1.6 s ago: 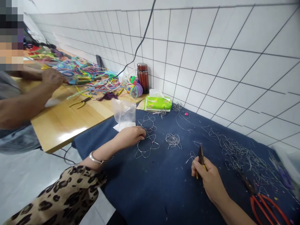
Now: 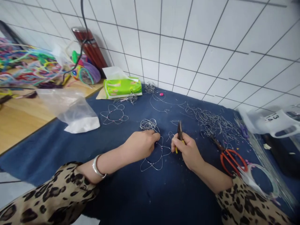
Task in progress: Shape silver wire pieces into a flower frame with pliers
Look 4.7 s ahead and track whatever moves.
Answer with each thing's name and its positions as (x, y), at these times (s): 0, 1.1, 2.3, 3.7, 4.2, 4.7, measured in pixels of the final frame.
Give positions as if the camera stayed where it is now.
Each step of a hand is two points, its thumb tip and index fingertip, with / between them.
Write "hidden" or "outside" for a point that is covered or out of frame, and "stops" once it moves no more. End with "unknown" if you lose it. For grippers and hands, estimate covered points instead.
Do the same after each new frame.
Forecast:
silver wire flower frame: (154, 154) (152, 150) (157, 154) (161, 152) (160, 151) (160, 148)
yellow-handled pliers: (180, 135) (176, 134) (174, 138) (177, 138) (176, 140) (176, 140)
left hand: (152, 142)/(156, 142) (145, 134)/(144, 136) (149, 141)/(153, 144) (153, 147)/(156, 141) (151, 144)/(156, 137) (153, 139)/(155, 133)
right hand: (175, 138)/(175, 141) (171, 139)/(171, 141) (169, 143)/(169, 144) (171, 142)/(171, 145) (170, 147)/(170, 147) (170, 145)/(170, 147)

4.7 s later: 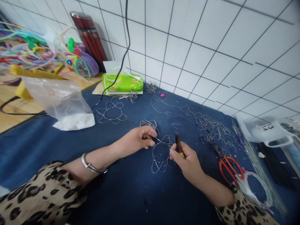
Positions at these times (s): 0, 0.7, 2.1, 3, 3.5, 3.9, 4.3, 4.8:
yellow-handled pliers: (179, 146) (177, 147) (178, 144) (170, 138) (169, 138) (169, 140) (167, 141) (171, 136)
left hand: (154, 143)/(157, 136) (158, 146)/(160, 136) (160, 148)/(163, 146) (161, 149)/(163, 144) (160, 148)/(161, 144) (161, 149)/(163, 147) (162, 147)/(163, 147) (161, 143)/(162, 144)
right hand: (173, 151)/(172, 152) (173, 150)/(172, 150) (175, 146)/(174, 145) (172, 139)/(168, 137) (170, 140)/(166, 139) (170, 141)/(166, 140) (169, 142)/(165, 141) (170, 138)/(168, 135)

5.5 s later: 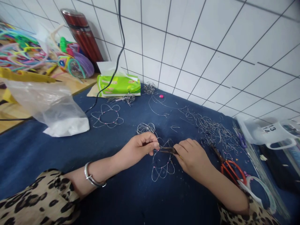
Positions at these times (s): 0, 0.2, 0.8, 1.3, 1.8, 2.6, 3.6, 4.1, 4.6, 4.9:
silver wire flower frame: (162, 159) (163, 159) (163, 160) (165, 159) (171, 150) (174, 144) (174, 149) (177, 149) (176, 146) (177, 145)
yellow-handled pliers: (172, 151) (171, 151) (171, 152) (171, 152) (177, 144) (180, 141) (179, 144) (190, 149) stops
left hand: (158, 144)/(158, 146) (159, 144)/(157, 146) (159, 146)/(158, 148) (159, 146)/(158, 149) (167, 136)/(167, 139) (171, 131)/(172, 134) (168, 137)/(168, 138) (181, 136)/(181, 140) (181, 133)/(180, 137) (182, 133)/(181, 136)
right hand: (177, 153)/(175, 149) (176, 153)/(174, 150) (176, 155)/(174, 152) (176, 155)/(174, 152) (181, 147)/(180, 145) (183, 145)/(183, 144) (182, 150)/(184, 149) (192, 155)/(195, 155) (190, 152)/(191, 152) (191, 152)/(192, 152)

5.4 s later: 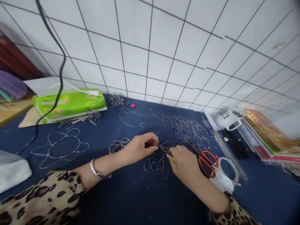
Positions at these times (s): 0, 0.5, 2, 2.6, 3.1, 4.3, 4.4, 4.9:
silver wire flower frame: (155, 155) (156, 155) (158, 156) (160, 157) (160, 159) (158, 155) (158, 155) (157, 152)
yellow-handled pliers: (168, 152) (168, 151) (167, 134) (168, 134) (163, 137) (167, 132) (168, 131) (167, 137)
left hand: (157, 147)/(157, 145) (154, 146)/(157, 145) (157, 145)/(156, 144) (158, 147)/(157, 145) (158, 149)/(158, 146) (156, 147)/(154, 142) (156, 146)/(153, 142) (155, 146)/(154, 139)
right hand: (171, 155)/(171, 154) (172, 155)/(172, 152) (170, 138)/(171, 136) (173, 136)/(172, 135) (168, 138)/(168, 139) (174, 133)/(172, 133) (175, 134)/(173, 133) (173, 141)/(170, 136)

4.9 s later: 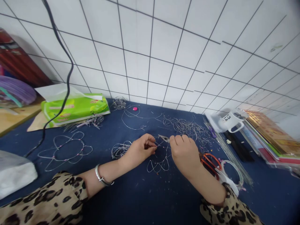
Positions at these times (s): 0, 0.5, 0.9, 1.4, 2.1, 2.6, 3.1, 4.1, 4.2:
left hand: (156, 149)/(155, 142) (157, 145)/(157, 147) (156, 144)/(156, 148) (156, 146)/(157, 144) (156, 149)/(158, 142) (156, 149)/(156, 142) (156, 148)/(156, 141) (157, 145)/(158, 145) (157, 144)/(157, 145)
right hand: (175, 143)/(172, 139) (173, 144)/(170, 139) (173, 144)/(170, 142) (173, 145)/(172, 145) stops

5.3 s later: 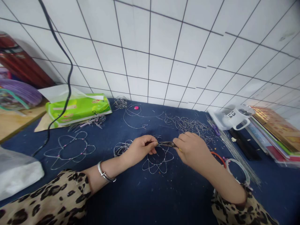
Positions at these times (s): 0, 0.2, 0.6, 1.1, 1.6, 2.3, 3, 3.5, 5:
silver wire flower frame: (157, 156) (158, 156) (158, 156) (157, 156) (157, 157) (156, 157) (159, 159) (161, 159) (162, 152)
yellow-handled pliers: (171, 144) (169, 145) (169, 146) (168, 146) (169, 147) (167, 149) (168, 150) (168, 150) (174, 141)
right hand: (177, 146)/(176, 146) (177, 147)/(175, 149) (177, 148)/(175, 149) (174, 148)/(174, 149) (172, 150)/(174, 150) (171, 151)/(173, 152) (171, 152)/(173, 153) (172, 153)/(173, 153) (179, 143)/(180, 144)

